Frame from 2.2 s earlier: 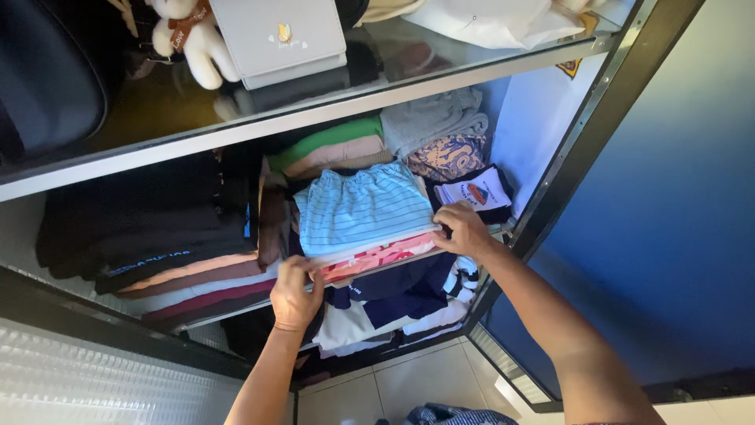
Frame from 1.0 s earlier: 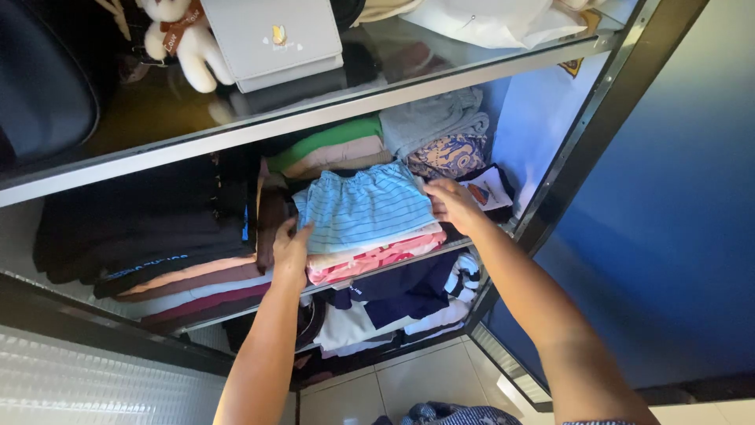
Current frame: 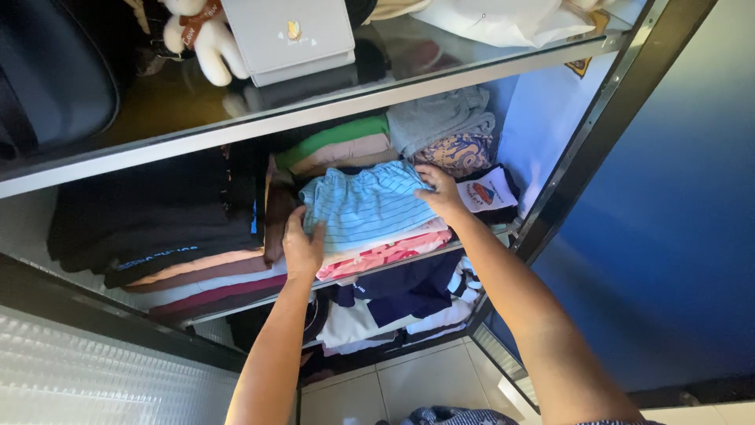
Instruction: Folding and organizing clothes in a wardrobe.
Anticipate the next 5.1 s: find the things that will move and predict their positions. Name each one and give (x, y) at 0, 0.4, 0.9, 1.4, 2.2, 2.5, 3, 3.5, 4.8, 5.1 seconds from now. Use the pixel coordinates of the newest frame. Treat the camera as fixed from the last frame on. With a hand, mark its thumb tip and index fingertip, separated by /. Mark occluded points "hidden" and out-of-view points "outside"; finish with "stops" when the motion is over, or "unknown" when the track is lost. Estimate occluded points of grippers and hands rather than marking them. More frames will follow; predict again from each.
left hand: (319, 223)/(302, 207) (324, 226)/(307, 207) (348, 215)/(338, 195) (346, 221)/(336, 200) (354, 268)/(345, 219) (361, 269)/(346, 212) stops
right hand: (415, 194)/(415, 169) (418, 195)/(420, 174) (387, 210)/(396, 179) (385, 216)/(395, 184) (404, 257)/(395, 204) (404, 257)/(396, 204) (434, 168)/(432, 160) (443, 125)/(432, 137) (463, 98)/(448, 105) (461, 93)/(454, 95)

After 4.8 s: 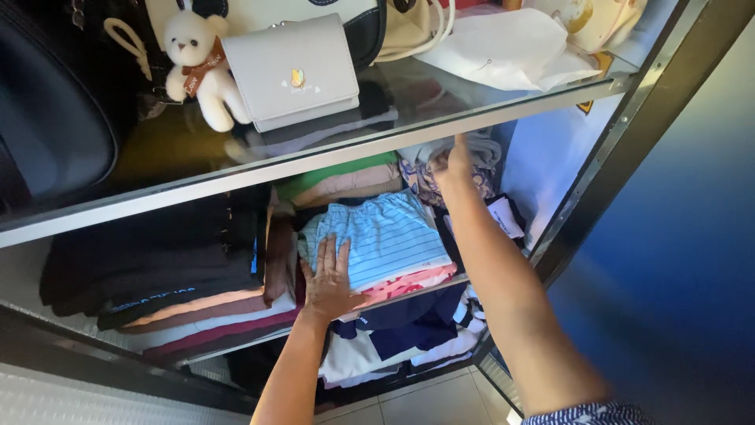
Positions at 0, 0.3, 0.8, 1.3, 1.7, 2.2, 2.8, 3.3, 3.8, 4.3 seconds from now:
folded gray sweatpants: (446, 149) (449, 146) (464, 159) (485, 172) (420, 216) (370, 228) (364, 232) stops
peach and blue paisley cloth: (434, 183) (434, 183) (434, 183) (434, 183) (434, 183) (434, 183) (434, 183) (461, 154) (452, 147) (455, 146)
left hand: (369, 299)/(345, 239) (368, 299)/(344, 239) (368, 300)/(343, 240) (352, 264)/(338, 238) (298, 232)/(347, 233) (323, 252)/(285, 212) (366, 238)/(348, 203) (384, 242)/(375, 208) stops
right hand: (461, 125)/(447, 131) (460, 119)/(453, 121) (482, 154)/(477, 144) (528, 170)/(514, 153) (502, 196)/(479, 190) (431, 212)/(422, 199) (436, 186)/(447, 161) (423, 183)/(438, 138) (458, 148)/(462, 141) (474, 147)/(479, 133)

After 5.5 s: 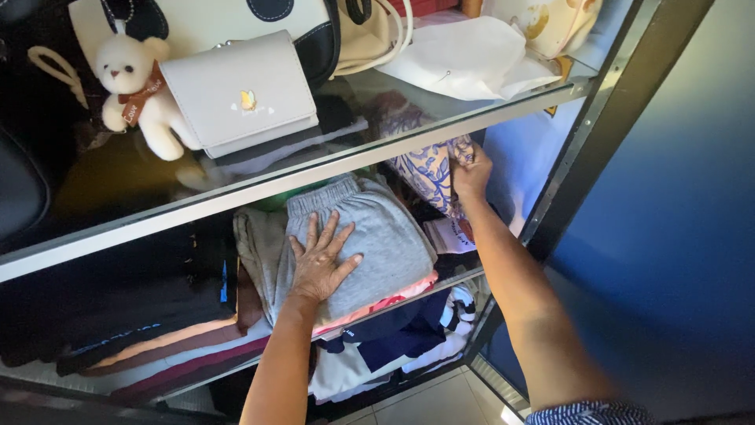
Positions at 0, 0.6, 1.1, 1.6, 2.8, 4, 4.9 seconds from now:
peach and blue paisley cloth: (428, 165) (421, 191) (366, 241) (372, 242) (343, 246) (331, 235) (312, 239)
small black and white patterned garment: hidden hidden hidden hidden hidden (454, 193) (433, 188)
left hand: (362, 260)/(352, 226) (360, 261)/(350, 228) (286, 236)/(300, 212) (341, 236)/(307, 213) (314, 243)/(276, 203) (286, 253)/(282, 226) (300, 272)/(294, 252)
right hand: (453, 153)/(456, 143) (461, 199)/(475, 182) (373, 277)/(370, 272) (490, 231)/(490, 210) (393, 247)/(391, 214) (359, 229)/(377, 183) (442, 197)/(447, 187)

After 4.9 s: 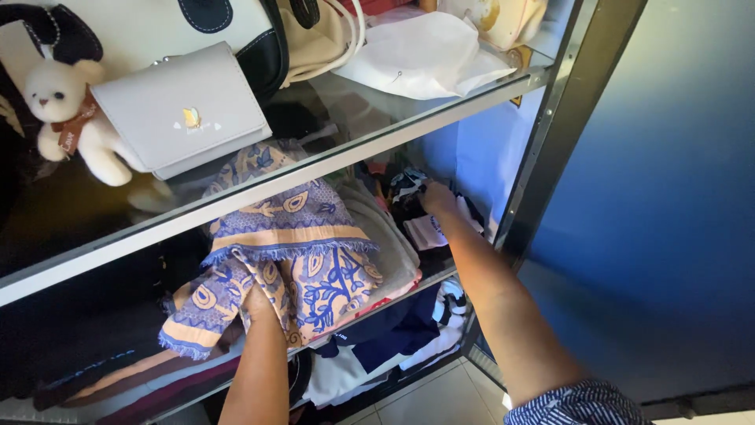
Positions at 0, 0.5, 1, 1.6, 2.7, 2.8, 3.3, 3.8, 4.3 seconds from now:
peach and blue paisley cloth: (281, 254) (287, 250) (291, 252) (290, 253) (296, 253) (301, 254) (308, 249) (297, 255) (304, 251)
small black and white patterned garment: (408, 187) (410, 165) (407, 173) (406, 184) stops
left hand: (279, 285)/(271, 265) (289, 258)/(286, 239) (280, 263)/(280, 242) (291, 262)/(284, 245) (361, 253)/(352, 214) (357, 266)/(345, 216) (333, 287)/(313, 254) (342, 284)/(339, 276) (281, 216)/(270, 201)
right hand: (419, 195)/(423, 184) (424, 149)/(428, 131) (427, 172)/(422, 143) (412, 200)/(413, 193) (356, 235)/(351, 179) (362, 217)/(360, 190) (402, 175)/(402, 157) (365, 265)/(353, 218) (387, 266)/(368, 213)

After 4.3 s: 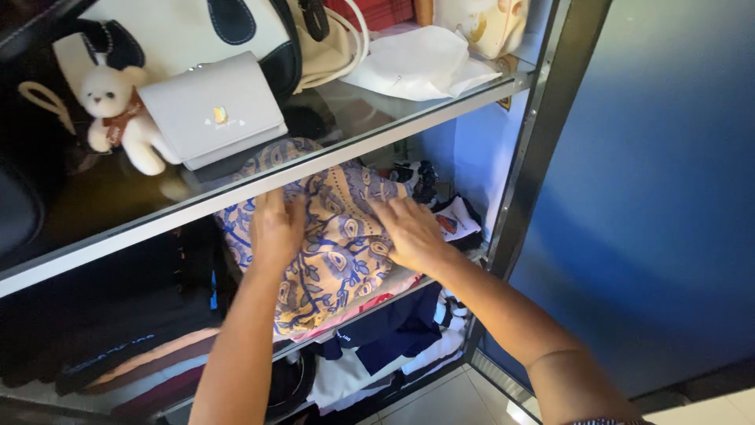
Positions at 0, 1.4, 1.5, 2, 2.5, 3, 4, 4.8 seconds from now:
peach and blue paisley cloth: (319, 233) (292, 235) (294, 237) (307, 240) (306, 239) (304, 243) (418, 164) (415, 171)
left hand: (298, 200)/(288, 187) (206, 183)/(209, 176) (214, 186)/(207, 180) (256, 184)/(225, 163) (266, 228)/(231, 211) (271, 247)/(233, 228) (330, 260)/(305, 233) (327, 260)/(302, 235)
right hand: (393, 248)/(375, 199) (297, 294)/(286, 219) (298, 281)/(279, 193) (325, 172)/(322, 170) (326, 215)/(340, 185) (327, 228)/(319, 216) (440, 125)/(442, 106) (421, 134)/(426, 124)

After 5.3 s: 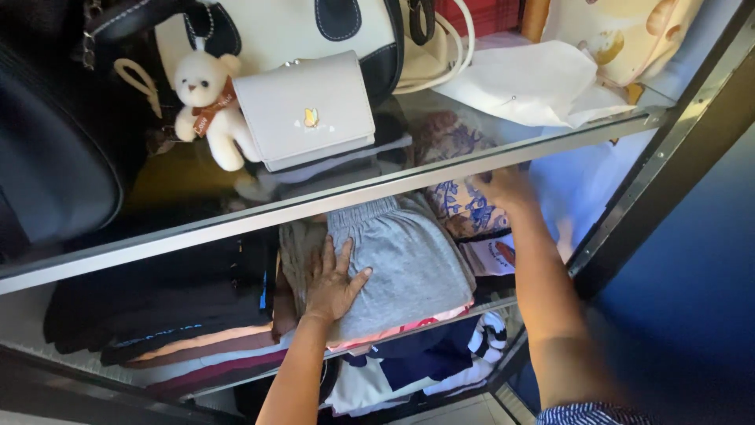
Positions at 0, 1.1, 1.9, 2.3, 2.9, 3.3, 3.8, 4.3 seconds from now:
left hand: (369, 272)/(347, 240) (369, 272)/(347, 239) (369, 271)/(346, 238) (370, 272)/(347, 238) (371, 272)/(349, 238) (370, 272)/(347, 241) (367, 269)/(346, 237) (345, 259)/(308, 241)
right hand: (477, 169)/(485, 155) (452, 180)/(468, 155) (460, 195)/(475, 166) (471, 221)/(472, 175) (452, 157)/(456, 140) (455, 161)/(459, 145) (427, 203)/(429, 201) (425, 243)/(436, 213)

